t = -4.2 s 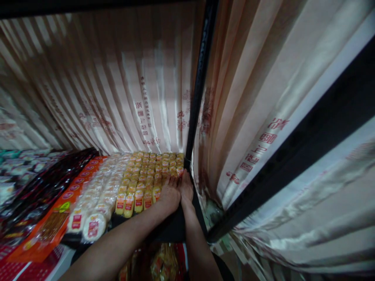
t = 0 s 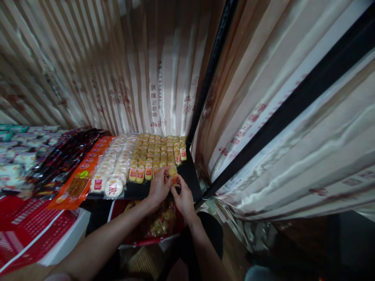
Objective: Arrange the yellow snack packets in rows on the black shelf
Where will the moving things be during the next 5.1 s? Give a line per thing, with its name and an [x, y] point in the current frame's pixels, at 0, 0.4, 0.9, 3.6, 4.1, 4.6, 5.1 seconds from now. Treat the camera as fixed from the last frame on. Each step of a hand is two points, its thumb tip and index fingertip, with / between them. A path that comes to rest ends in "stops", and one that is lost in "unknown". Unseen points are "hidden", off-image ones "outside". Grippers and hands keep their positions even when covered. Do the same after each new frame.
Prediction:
yellow snack packet with red label: [173, 174] [183, 164] [180, 161] stops
left hand: [170, 178]/[170, 171] [178, 175]/[182, 168] [175, 183]/[180, 171] [141, 206]/[142, 207] unknown
right hand: [173, 185]/[176, 175] [182, 170]/[185, 163] [179, 165]/[181, 163] unknown

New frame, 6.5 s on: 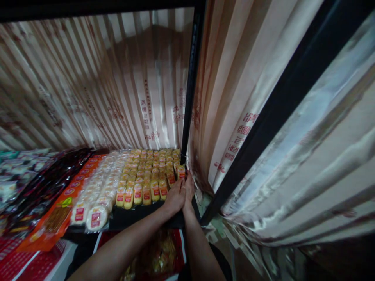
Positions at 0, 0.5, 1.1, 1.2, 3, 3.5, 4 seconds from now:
right hand: [185, 180]/[186, 172] [182, 182]/[183, 174] [182, 183]/[182, 171] [182, 182]/[184, 171] [123, 254]/[126, 245] [137, 259]/[131, 254] [130, 265]/[131, 251]

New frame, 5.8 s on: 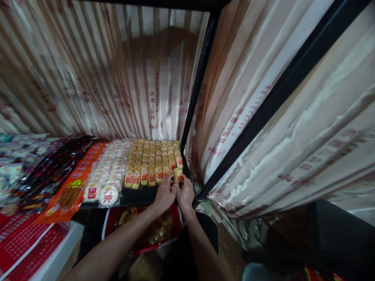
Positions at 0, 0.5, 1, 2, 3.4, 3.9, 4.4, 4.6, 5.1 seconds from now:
yellow snack packet with red label: hidden hidden hidden hidden [163, 210] [181, 178] [184, 166] stops
left hand: [174, 185]/[175, 175] [174, 184]/[176, 177] [174, 186]/[176, 179] [157, 236]/[158, 236] [160, 209]/[158, 205] [175, 184]/[177, 175] [177, 178]/[178, 172] stops
right hand: [178, 181]/[181, 175] [178, 178]/[179, 169] [177, 179]/[179, 170] [164, 224]/[162, 223] [164, 218]/[165, 209] [181, 184]/[184, 178] [183, 170]/[187, 165] stops

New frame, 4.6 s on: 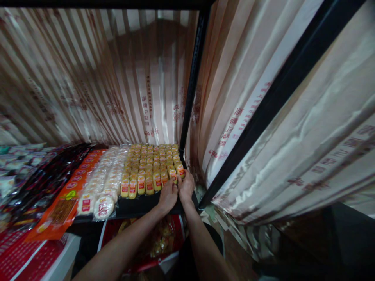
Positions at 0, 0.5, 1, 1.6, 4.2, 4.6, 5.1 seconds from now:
yellow snack packet with red label: hidden hidden hidden hidden hidden [144, 239] [153, 238]
left hand: [174, 187]/[176, 178] [175, 186]/[177, 178] [176, 190]/[178, 180] [171, 199]/[177, 194] [144, 237]/[147, 234] [140, 233]/[145, 233] [150, 248]/[155, 231]
right hand: [180, 175]/[184, 170] [181, 176]/[184, 171] [181, 177]/[182, 170] [179, 187]/[184, 177] [147, 234]/[145, 229] [148, 230]/[150, 230] [162, 228]/[159, 228]

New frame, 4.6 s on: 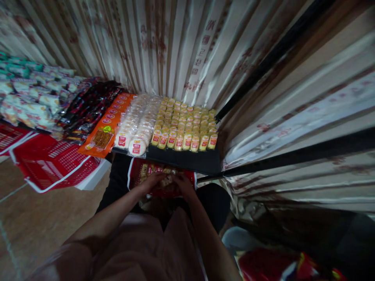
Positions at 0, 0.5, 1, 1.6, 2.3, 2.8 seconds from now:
yellow snack packet with red label: [168, 180] [182, 183] [198, 171] [216, 152] [219, 145] [217, 146]
left hand: [167, 176]/[169, 177] [183, 189]/[184, 179] [200, 166]/[194, 167] [212, 154]/[213, 151] stops
right hand: [173, 176]/[172, 176] [190, 179]/[185, 178] [198, 176]/[201, 167] [212, 159]/[218, 152] [216, 147]/[222, 146] [218, 149]/[219, 145]

